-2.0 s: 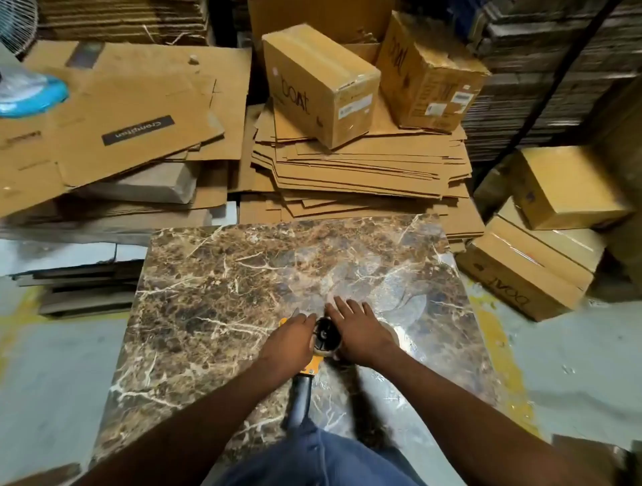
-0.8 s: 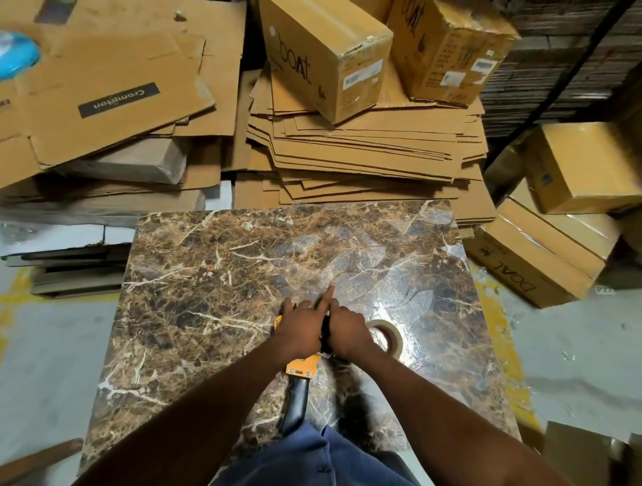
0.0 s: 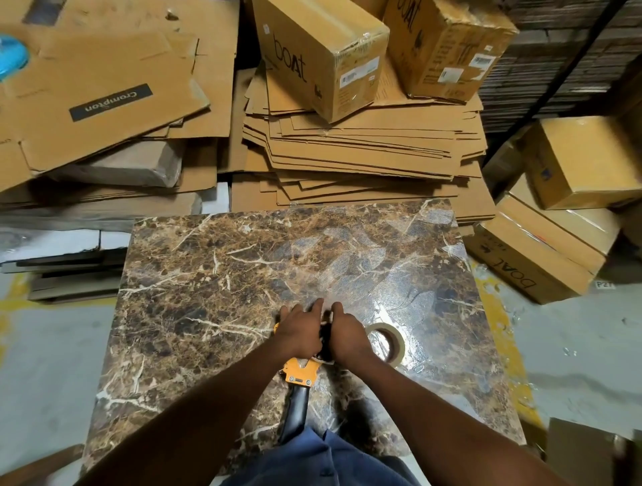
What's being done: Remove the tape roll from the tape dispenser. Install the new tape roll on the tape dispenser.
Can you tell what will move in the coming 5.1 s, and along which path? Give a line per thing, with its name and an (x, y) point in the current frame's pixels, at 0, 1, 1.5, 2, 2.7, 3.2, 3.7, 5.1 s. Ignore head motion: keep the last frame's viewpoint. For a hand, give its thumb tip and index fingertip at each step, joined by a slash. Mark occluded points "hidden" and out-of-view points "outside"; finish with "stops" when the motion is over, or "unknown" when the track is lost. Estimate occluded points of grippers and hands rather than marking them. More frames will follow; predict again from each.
empty cardboard tape core: (324, 342) (324, 345) (325, 347) (327, 338) (344, 311) (349, 314) hidden (346, 313)
full roll of packing tape: (383, 345) (383, 345) (383, 345) (383, 345) (383, 345) (383, 345) (386, 347) (324, 354)
left hand: (317, 338)/(317, 295) (315, 339)/(320, 290) (318, 335)/(327, 301) (329, 325)/(326, 286) (349, 294)/(347, 255) (361, 303)/(354, 267) (379, 336)/(364, 328) (322, 330)/(318, 319)
right hand: (326, 337)/(334, 313) (326, 335)/(339, 319) (333, 325)/(341, 304) (332, 323)/(341, 301) (362, 299)/(359, 293) (356, 304)/(366, 285) (396, 347)/(401, 336) (340, 338)/(347, 327)

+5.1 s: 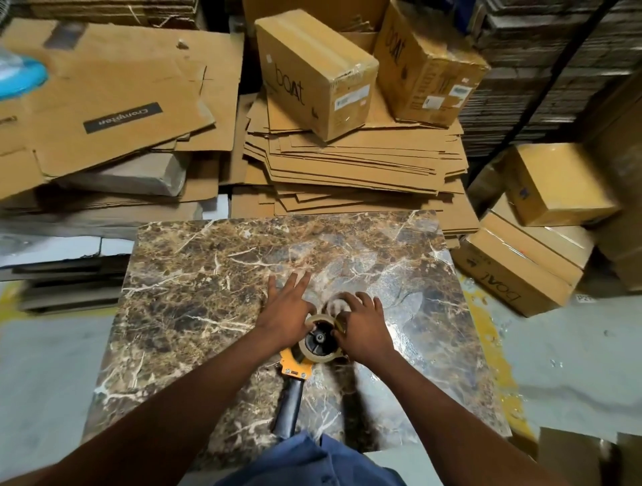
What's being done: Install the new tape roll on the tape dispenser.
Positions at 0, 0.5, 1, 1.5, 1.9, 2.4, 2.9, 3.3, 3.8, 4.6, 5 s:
orange tape dispenser with black handle: (296, 363) (296, 361) (278, 363) (280, 367) (277, 370) (279, 370) (278, 372) (280, 373) (281, 370) (279, 366) (283, 356)
full roll of packing tape: (321, 338) (320, 337) (308, 348) stops
left hand: (318, 322)/(315, 313) (316, 318)/(316, 315) (306, 327)/(295, 322) (305, 327)/(293, 333) (295, 365)/(302, 317) (300, 363)/(310, 316) (298, 361)/(307, 318) (298, 360)/(308, 318) (291, 357)/(303, 318) (294, 372)/(286, 350) (289, 368)/(285, 350)
right hand: (335, 330)/(341, 321) (335, 325)/(337, 322) (324, 336)/(331, 327) (326, 338)/(328, 325) (310, 370)/(321, 316) (310, 367)/(320, 320) (308, 368)/(320, 320) (310, 368)/(322, 322) (316, 358)/(320, 324) (331, 360)/(333, 330) (324, 359)/(333, 335)

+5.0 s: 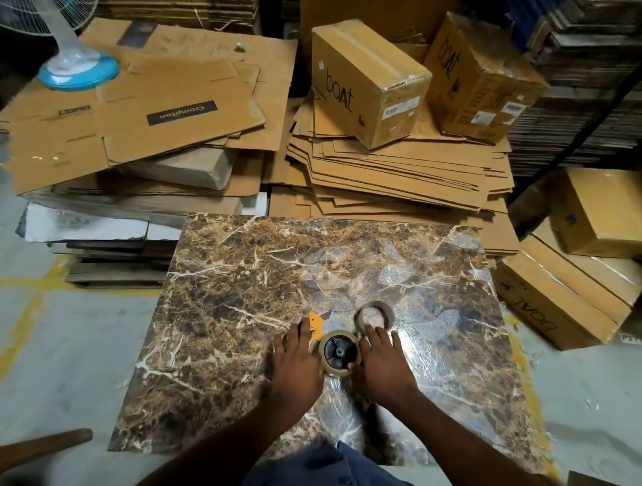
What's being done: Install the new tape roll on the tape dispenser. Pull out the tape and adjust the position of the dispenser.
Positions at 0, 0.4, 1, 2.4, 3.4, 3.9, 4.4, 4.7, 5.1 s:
orange tape dispenser with black handle: (312, 356) (312, 355) (309, 359) (295, 355) (294, 353) (296, 349) (297, 344) (296, 343) (303, 343)
full roll of packing tape: (340, 353) (337, 354) (334, 357) (324, 361) (325, 358) stops
left hand: (320, 369)/(317, 351) (314, 349)/(316, 345) (307, 349)/(312, 344) (279, 322)/(281, 323) (275, 292)/(276, 293) (305, 296)/(305, 293) (312, 285)/(305, 280) (305, 294)/(285, 305) (301, 335)/(290, 325)
right hand: (355, 365)/(365, 342) (337, 370)/(334, 325) (336, 347)/(317, 312) (325, 347)/(319, 315) (324, 348)/(317, 315) (309, 297)/(322, 294) (315, 291)/(325, 305) (319, 294)/(327, 307) (320, 297)/(330, 307)

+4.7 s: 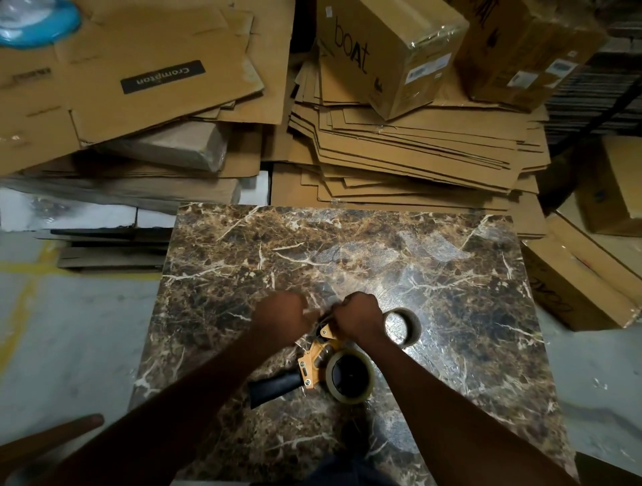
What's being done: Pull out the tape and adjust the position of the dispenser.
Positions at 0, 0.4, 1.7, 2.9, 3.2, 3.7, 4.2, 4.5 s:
orange tape dispenser with black handle: (313, 363) (320, 361) (322, 369) (326, 326) (318, 310) (319, 310) (320, 313) (331, 335)
full roll of packing tape: (349, 375) (349, 375) (356, 377) (321, 304) (314, 280) (314, 286) (313, 289) (325, 308)
left hand: (322, 308)/(298, 317) (318, 351)/(304, 337) (350, 311)/(327, 322) (298, 264)/(310, 261) (303, 263)/(304, 257) (287, 271)/(299, 261) (285, 274)/(297, 263) (302, 273)/(298, 265)
right hand: (337, 305)/(346, 319) (338, 309)/(350, 320) (292, 407)/(315, 432) (322, 345)/(331, 344) (314, 324)/(326, 329) (313, 327)/(326, 334) (316, 334)/(324, 339) (324, 359)/(332, 359)

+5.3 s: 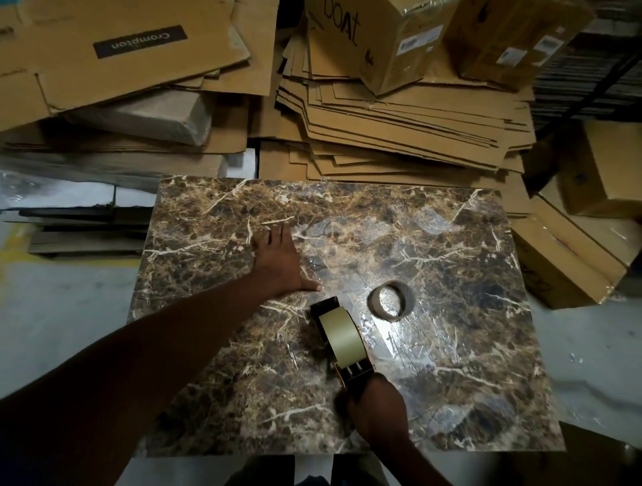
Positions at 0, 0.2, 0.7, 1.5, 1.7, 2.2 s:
orange tape dispenser with black handle: (351, 365) (351, 359) (345, 347) (355, 364) (361, 360) (347, 319)
full roll of packing tape: (343, 336) (342, 329) (327, 313) (345, 333) (349, 326) (344, 276)
left hand: (322, 286)/(286, 242) (325, 286)/(295, 233) (305, 288)/(315, 249) (321, 290)/(318, 255) (332, 282)/(338, 264) (340, 279)/(334, 269)
right hand: (343, 391)/(354, 392) (349, 377)/(359, 377) (358, 375)/(354, 368) (365, 386)/(376, 384) (370, 376)/(380, 377) (343, 351)/(359, 343)

